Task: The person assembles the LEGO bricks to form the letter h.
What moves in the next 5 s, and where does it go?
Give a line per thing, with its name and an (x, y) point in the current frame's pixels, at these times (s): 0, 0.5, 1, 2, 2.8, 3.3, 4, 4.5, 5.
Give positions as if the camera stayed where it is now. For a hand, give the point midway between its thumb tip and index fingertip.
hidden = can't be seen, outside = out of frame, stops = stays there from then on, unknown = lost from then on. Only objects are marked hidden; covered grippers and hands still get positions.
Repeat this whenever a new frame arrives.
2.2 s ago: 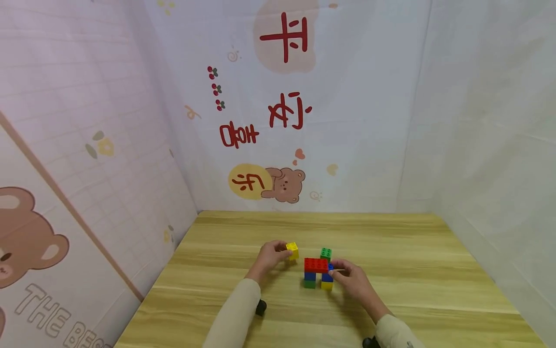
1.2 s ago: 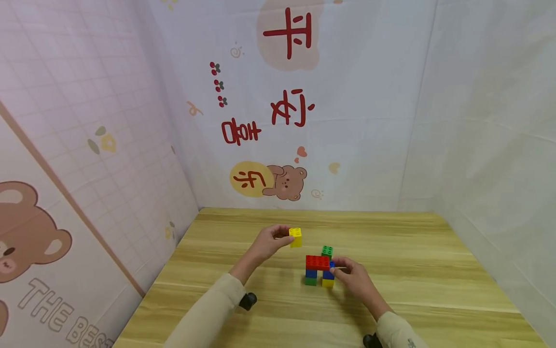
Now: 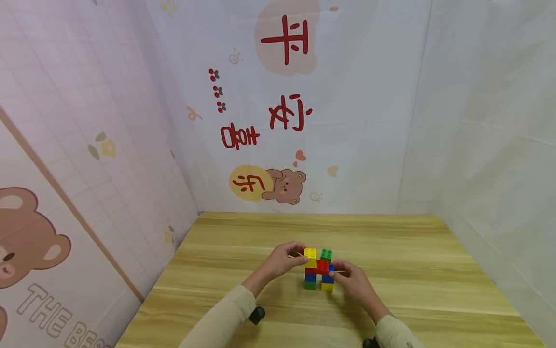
green square LEGO brick: (326, 255) (326, 255) (326, 255) (326, 255) (326, 255) (326, 255) (326, 255) (318, 251) (299, 249)
left hand: (309, 257) (310, 259) (311, 260) (310, 260) (289, 255) (304, 244) (324, 256) (313, 254) (298, 249)

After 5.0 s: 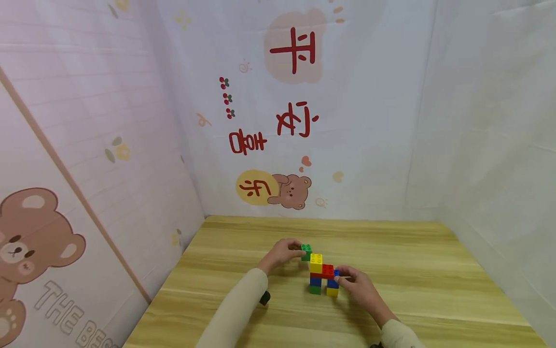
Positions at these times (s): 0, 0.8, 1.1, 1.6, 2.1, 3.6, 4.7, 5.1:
green square LEGO brick: (306, 252) (299, 237) (303, 238) (316, 245) (318, 248) (317, 253) (316, 253) (316, 245)
left hand: (305, 253) (297, 237) (301, 238) (314, 246) (316, 250) (316, 252) (313, 270) (312, 265)

